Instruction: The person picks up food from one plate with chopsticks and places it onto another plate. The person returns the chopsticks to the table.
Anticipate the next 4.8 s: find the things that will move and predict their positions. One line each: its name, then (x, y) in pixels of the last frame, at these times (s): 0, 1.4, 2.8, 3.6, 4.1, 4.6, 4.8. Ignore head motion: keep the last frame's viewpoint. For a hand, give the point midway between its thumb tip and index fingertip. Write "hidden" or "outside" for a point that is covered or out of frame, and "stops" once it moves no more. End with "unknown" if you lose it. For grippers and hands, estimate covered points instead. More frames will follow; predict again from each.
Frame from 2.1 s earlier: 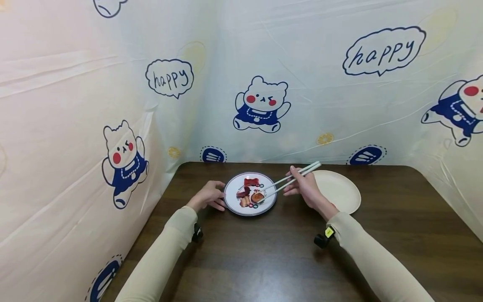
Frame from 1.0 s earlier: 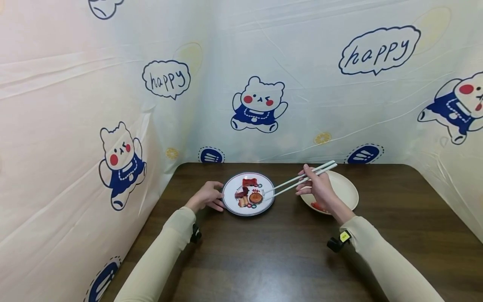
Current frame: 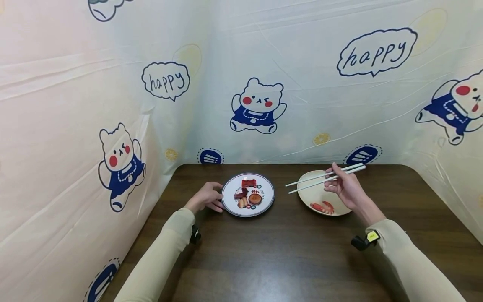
pair of pale green chopsticks: (326, 178) (357, 181) (362, 187) (360, 185) (360, 187) (361, 184) (360, 182)
red and white shrimp: (323, 207) (323, 207) (324, 204) (323, 204) (323, 205) (324, 197) (326, 194)
right hand: (324, 169) (353, 173) (354, 180) (348, 179) (351, 180) (357, 176) (358, 174)

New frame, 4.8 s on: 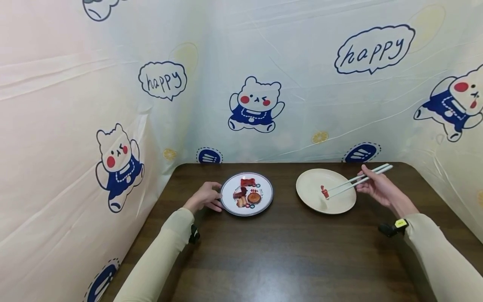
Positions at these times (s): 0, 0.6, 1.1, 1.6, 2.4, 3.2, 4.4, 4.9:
pair of pale green chopsticks: (358, 180) (354, 177) (348, 170) (339, 169) (325, 165) (316, 165) (300, 167) (295, 168)
red and white shrimp: (325, 193) (323, 190) (316, 184) (309, 183) (296, 181) (287, 181) (272, 184) (266, 186)
right hand: (356, 173) (352, 169) (345, 161) (336, 160) (323, 156) (312, 156) (296, 158) (290, 160)

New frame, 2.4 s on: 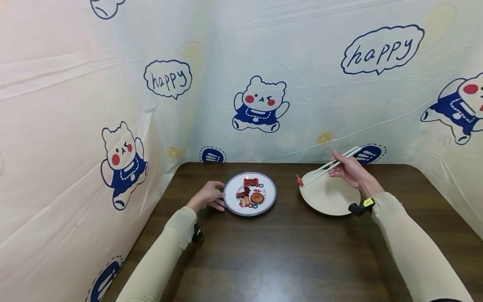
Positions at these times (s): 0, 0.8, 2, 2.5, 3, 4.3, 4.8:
pair of pale green chopsticks: (330, 166) (320, 166) (304, 168) (299, 169) (293, 169) (286, 170) (284, 171)
red and white shrimp: (300, 182) (290, 182) (275, 184) (270, 186) (265, 186) (260, 189) (257, 189)
right hand: (327, 157) (317, 157) (300, 158) (294, 160) (288, 160) (280, 162) (278, 163)

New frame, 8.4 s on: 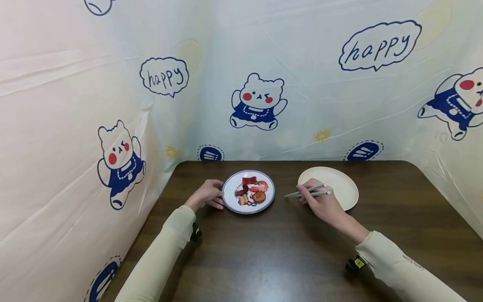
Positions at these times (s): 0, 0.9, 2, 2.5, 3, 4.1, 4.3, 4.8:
pair of pale green chopsticks: (307, 192) (300, 207) (291, 223) (291, 226) stops
right hand: (292, 191) (284, 210) (284, 230) stops

